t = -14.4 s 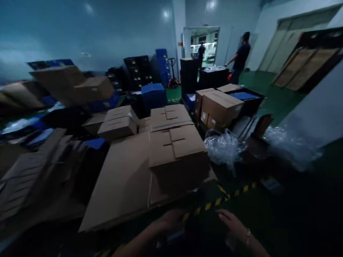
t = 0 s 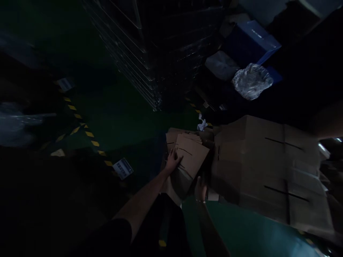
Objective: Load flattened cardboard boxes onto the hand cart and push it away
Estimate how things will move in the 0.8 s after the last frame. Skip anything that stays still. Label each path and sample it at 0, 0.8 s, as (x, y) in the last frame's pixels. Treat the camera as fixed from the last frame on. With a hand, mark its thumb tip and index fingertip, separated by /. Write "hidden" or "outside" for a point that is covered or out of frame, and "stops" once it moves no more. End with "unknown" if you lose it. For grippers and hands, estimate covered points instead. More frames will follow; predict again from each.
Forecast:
left hand: (182, 157)/(177, 149) (192, 168)/(190, 156)

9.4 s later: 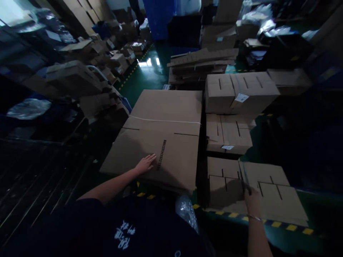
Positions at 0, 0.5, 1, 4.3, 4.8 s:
hand cart with white handle: (117, 111) (117, 111) (117, 111) (119, 95) (120, 96)
bundle of flattened slotted boxes: (98, 106) (98, 106) (98, 106) (120, 101) (124, 104)
small tied bundle of cardboard pieces: hidden hidden hidden (87, 92) (81, 83)
left hand: (152, 166)/(156, 158) (146, 162)/(150, 155) (23, 170)/(48, 156) (92, 89)/(91, 93) (75, 82)/(78, 87)

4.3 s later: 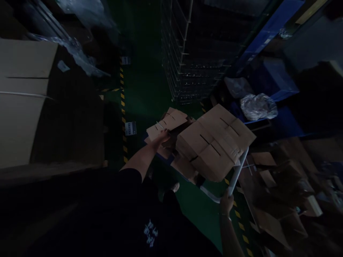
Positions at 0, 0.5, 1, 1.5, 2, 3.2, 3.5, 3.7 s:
hand cart with white handle: (196, 178) (192, 180) (189, 183) (183, 176) (179, 160) (148, 86) (128, 67) (117, 57)
bundle of flattened slotted boxes: (186, 167) (172, 164) (157, 160) (150, 153) (144, 137) hidden hidden hidden
labelled bundle of flattened boxes: (215, 141) (204, 141) (192, 141) (185, 139) (176, 121) (144, 59) (128, 44) (117, 40)
small tied bundle of cardboard pieces: (169, 127) (158, 123) (148, 131) (141, 132) (133, 116) (103, 38) hidden hidden
left hand: (169, 136)/(169, 131) (156, 115)/(156, 113) (192, 181)/(193, 164) (181, 174)/(181, 159) (170, 150)/(168, 137) (128, 46)/(129, 37) (102, 22)/(105, 16) (90, 14)/(95, 11)

